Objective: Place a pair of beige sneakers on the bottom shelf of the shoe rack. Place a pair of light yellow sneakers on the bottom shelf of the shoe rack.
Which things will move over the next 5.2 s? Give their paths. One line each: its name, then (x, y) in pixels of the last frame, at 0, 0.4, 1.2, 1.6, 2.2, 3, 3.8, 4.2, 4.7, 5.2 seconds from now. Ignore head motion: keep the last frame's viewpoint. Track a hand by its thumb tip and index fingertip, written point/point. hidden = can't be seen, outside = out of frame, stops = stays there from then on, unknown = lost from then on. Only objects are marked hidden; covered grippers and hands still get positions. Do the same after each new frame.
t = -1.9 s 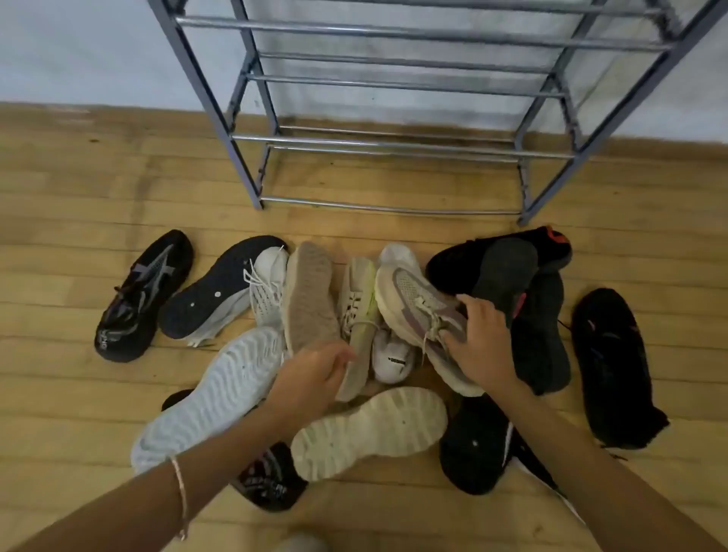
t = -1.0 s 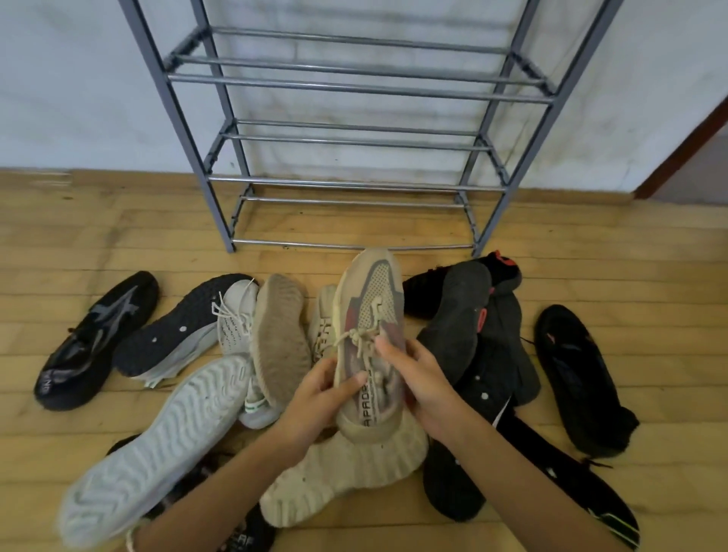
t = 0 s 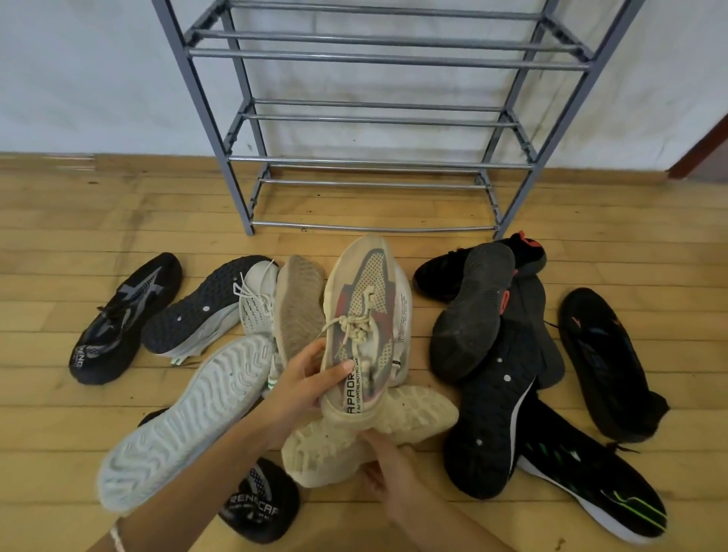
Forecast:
beige mesh sneaker: (358, 330) (344, 326) (335, 355) (326, 347) (318, 291) (297, 196) (283, 188) stops
beige mesh sneaker: (371, 435) (455, 374) (401, 369) (430, 337) (382, 281) (340, 187) (325, 185) stops
light yellow sneaker: (355, 297) (355, 297) (355, 297) (355, 297) (355, 297) (355, 297) (355, 297) (355, 297) (334, 287) (388, 257)
left hand: (356, 367)/(355, 340) (340, 362)/(342, 334) (338, 391)/(333, 362) (330, 384)/(325, 351) (321, 313)/(317, 292) (295, 196)/(298, 196) (278, 192)/(271, 175) (293, 255)/(297, 241) (288, 248)/(295, 240) (290, 290)/(279, 291)
right hand: (357, 428)/(369, 438) (436, 361)/(458, 347) (403, 394)/(421, 372) (435, 354)/(431, 339) (384, 285)/(383, 278) (341, 190)/(342, 187) (339, 179)/(337, 191) (355, 264)/(365, 261) (339, 321)/(354, 314) (422, 277)/(419, 266)

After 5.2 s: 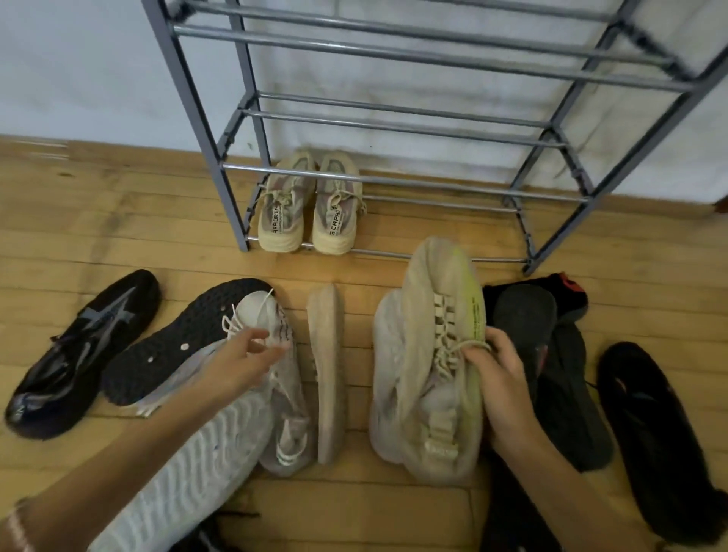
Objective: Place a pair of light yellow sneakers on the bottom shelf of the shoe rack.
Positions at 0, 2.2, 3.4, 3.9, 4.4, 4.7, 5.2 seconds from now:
light yellow sneaker: (441, 359) (453, 408) (447, 370) (478, 267) (508, 207) (503, 216) (501, 217)
light yellow sneaker: (326, 373) (366, 332) (369, 364) (413, 274) (449, 207) (457, 210) (463, 209)
left hand: (289, 339)/(275, 334) (330, 332)/(334, 302) (384, 382)/(372, 358) (410, 296)/(420, 291) (441, 220)/(430, 211) (445, 216)/(443, 207) (455, 229)/(448, 209)
right hand: (459, 342)/(456, 329) (454, 389)/(452, 378) (449, 359)/(443, 346) (482, 298)/(478, 268) (511, 223)/(505, 218) (510, 229)/(504, 224) (505, 228)/(494, 231)

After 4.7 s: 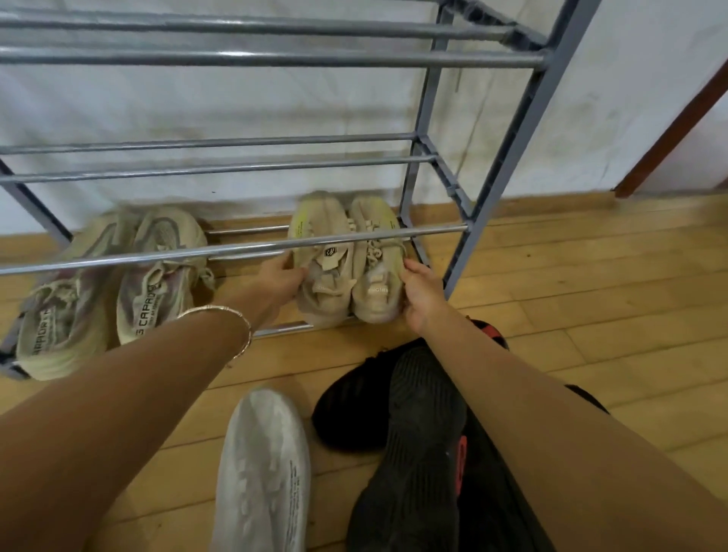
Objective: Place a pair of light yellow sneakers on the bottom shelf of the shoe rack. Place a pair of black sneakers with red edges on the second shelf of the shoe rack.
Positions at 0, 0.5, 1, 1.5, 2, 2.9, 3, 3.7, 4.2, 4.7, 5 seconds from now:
light yellow sneaker: (322, 258) (321, 260) (316, 272) stops
black sneaker with red accents: (415, 455) (415, 455) (415, 455) (404, 500) (402, 516) outside outside outside (455, 550) outside outside
black sneaker with red accents: (370, 396) (370, 396) (370, 396) (370, 396) (370, 396) (370, 396) (370, 396) (370, 396) (370, 396) (370, 396) (392, 392)
left hand: (311, 269)/(311, 255) (318, 288)/(312, 260) (385, 478)/(385, 425) (349, 483)/(357, 436) (314, 468)/(334, 456) outside outside outside/(348, 547) (386, 469)/(406, 473) (449, 401)/(455, 419) (404, 400)/(403, 397)
right hand: (397, 269)/(393, 261) (390, 269)/(383, 271) (476, 457)/(490, 424) (420, 459)/(426, 448) (403, 523)/(448, 459) outside outside outside/(373, 527) outside/(472, 504) outside/(557, 522) outside/(564, 514)

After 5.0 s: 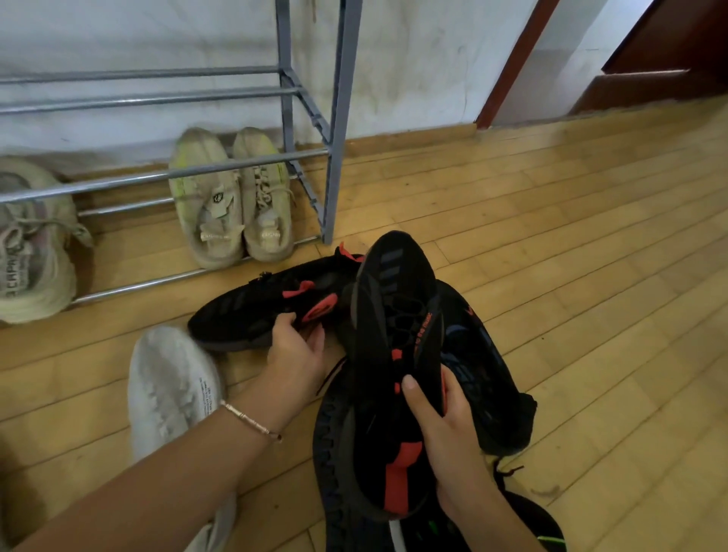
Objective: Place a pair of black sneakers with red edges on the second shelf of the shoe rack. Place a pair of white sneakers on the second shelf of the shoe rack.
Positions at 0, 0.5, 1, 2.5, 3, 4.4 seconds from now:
black sneaker with red accents: (396, 373) (371, 360) (259, 391) (267, 99) stops
black sneaker with red accents: (282, 302) (127, 395) (23, 496) (173, 102) stops
white sneaker: (177, 410) (177, 410) (177, 410) (177, 410) (177, 410) (183, 446)
left hand: (298, 310)/(302, 312) (165, 330)/(176, 337) (100, 378)/(119, 382) (148, 87)/(167, 98) (104, 78)/(112, 77) (139, 481)/(138, 447)
right hand: (398, 374)/(405, 351) (380, 363)/(384, 337) (264, 392)/(277, 354) (290, 101)/(279, 98) (285, 71)/(286, 64) (201, 452)/(214, 417)

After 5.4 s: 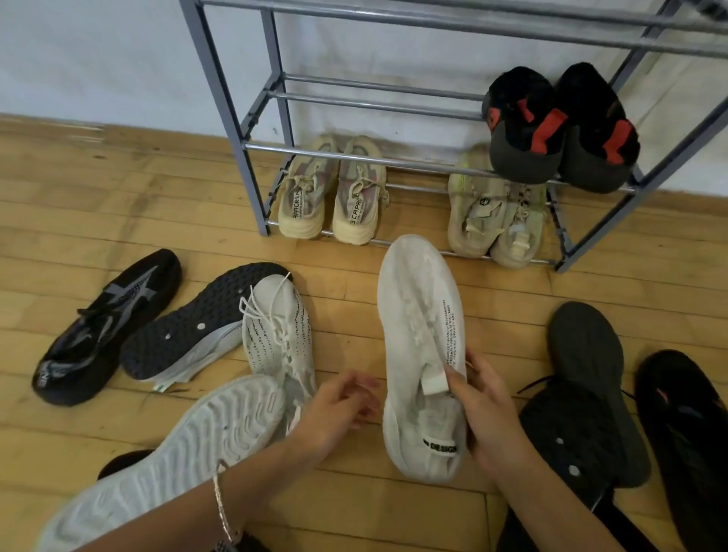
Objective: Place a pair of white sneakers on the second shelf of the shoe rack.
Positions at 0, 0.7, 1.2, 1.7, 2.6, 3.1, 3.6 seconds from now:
white sneaker: (422, 359) (382, 379) (359, 410) (374, 408) (396, 393) (401, 376) (400, 168)
white sneaker: (171, 464) (171, 464) (168, 470) (162, 468) (297, 400) (303, 385) (304, 179)
left hand: (363, 400)/(382, 392) (324, 460)/(355, 444) (224, 514)/(198, 415) (184, 508)/(196, 415) (300, 401)/(312, 365) (292, 406)/(286, 341) (300, 204)/(318, 175)
right hand: (436, 364)/(440, 341) (388, 397)/(391, 366) (372, 421)/(369, 394) (386, 416)/(386, 391) (409, 402)/(407, 372) (411, 379)/(416, 355) (408, 198)/(408, 158)

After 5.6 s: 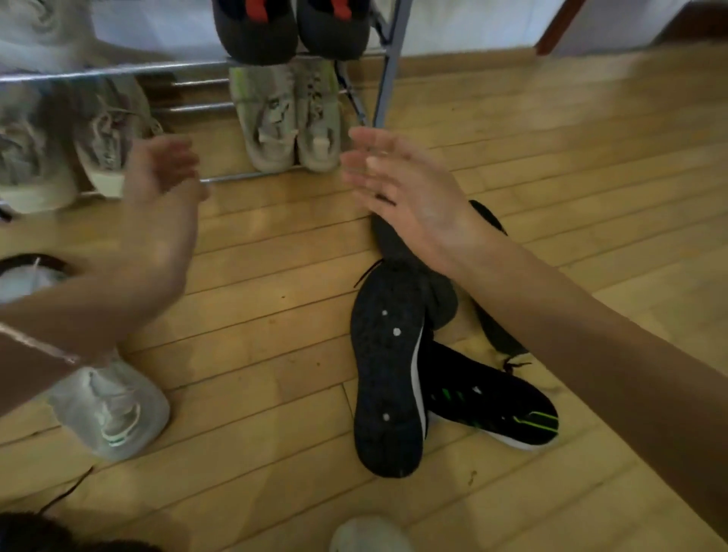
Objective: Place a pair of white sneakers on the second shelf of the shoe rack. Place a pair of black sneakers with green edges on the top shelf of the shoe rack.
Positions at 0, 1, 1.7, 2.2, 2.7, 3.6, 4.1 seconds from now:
black sneaker with green stripes: (390, 366) (392, 379) (342, 372) (377, 378) (555, 355) (520, 381) (365, 220)
black sneaker with green stripes: (489, 395) (489, 395) (489, 395) (489, 395) (489, 395) (454, 397) (147, 239)
left hand: (197, 185)/(187, 138) (366, 344)/(367, 315) (333, 331)/(343, 321) (368, 333)/(374, 324) (447, 412)/(438, 420) (421, 375)/(409, 356) (144, 212)/(177, 223)
right hand: (368, 161)/(348, 136) (372, 367)/(394, 346) (394, 361)/(382, 355) (392, 352)/(378, 336) (558, 331)/(541, 322) (510, 348)/(495, 351) (372, 213)/(358, 223)

